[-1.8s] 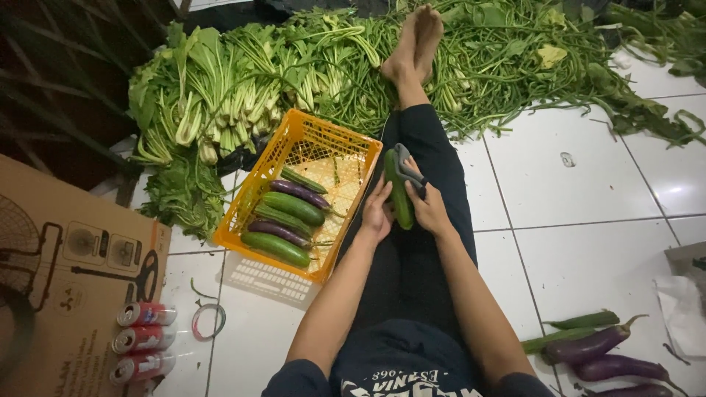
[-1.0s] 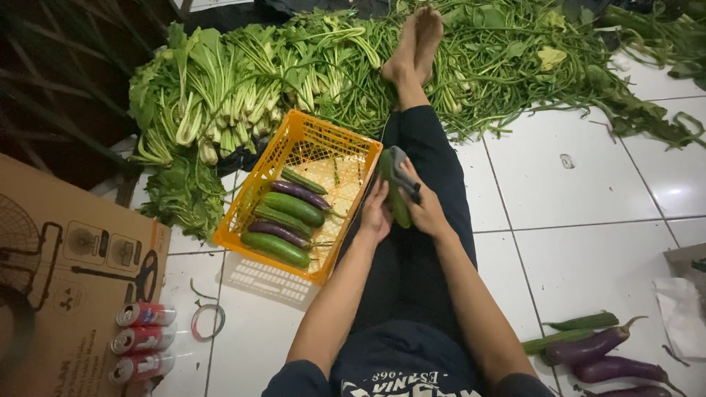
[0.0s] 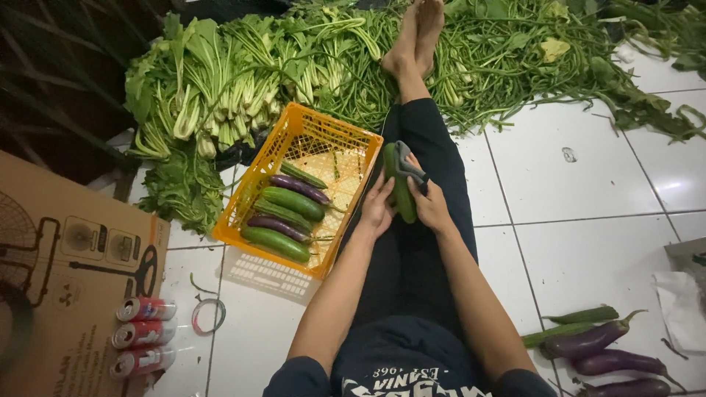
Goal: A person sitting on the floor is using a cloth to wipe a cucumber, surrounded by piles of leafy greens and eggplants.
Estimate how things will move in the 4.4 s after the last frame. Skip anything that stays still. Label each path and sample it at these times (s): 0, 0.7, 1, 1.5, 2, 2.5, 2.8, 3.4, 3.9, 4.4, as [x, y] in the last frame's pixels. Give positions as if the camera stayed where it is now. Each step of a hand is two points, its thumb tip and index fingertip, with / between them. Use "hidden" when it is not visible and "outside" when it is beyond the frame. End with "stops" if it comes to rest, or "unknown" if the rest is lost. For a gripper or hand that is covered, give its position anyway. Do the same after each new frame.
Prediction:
green cucumber: [399, 183] [399, 185] [398, 184] [380, 176] [400, 185] stops
gray cloth: [410, 167] [410, 168] [409, 168] [392, 172] [412, 164] stops
left hand: [393, 180]/[388, 164] [394, 180]/[387, 165] [393, 180]/[387, 165] [374, 175]/[368, 164] [395, 180]/[387, 167] stops
right hand: [408, 172]/[399, 172] [409, 181]/[398, 168] [411, 186]/[399, 167] [398, 185]/[388, 174] [414, 178]/[408, 165] [405, 182]/[403, 178] [405, 180]/[401, 176] [409, 175]/[400, 175] [412, 169]/[400, 173] [410, 179]/[405, 165]

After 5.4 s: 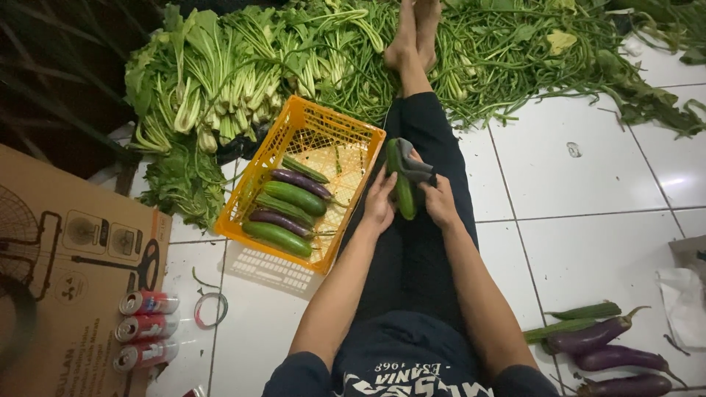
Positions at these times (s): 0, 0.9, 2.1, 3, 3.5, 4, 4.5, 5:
left hand: [396, 174]/[389, 161] [385, 170]/[387, 157] [391, 171]/[389, 157] [382, 172]/[381, 159] [381, 170]/[382, 157] [387, 169]/[385, 155] stops
right hand: [421, 187]/[411, 181] [409, 179]/[401, 162] [415, 162]/[407, 187] [397, 179]/[392, 178] [403, 173]/[393, 181] [406, 165]/[395, 172] [410, 175]/[399, 167] [416, 190]/[405, 175]

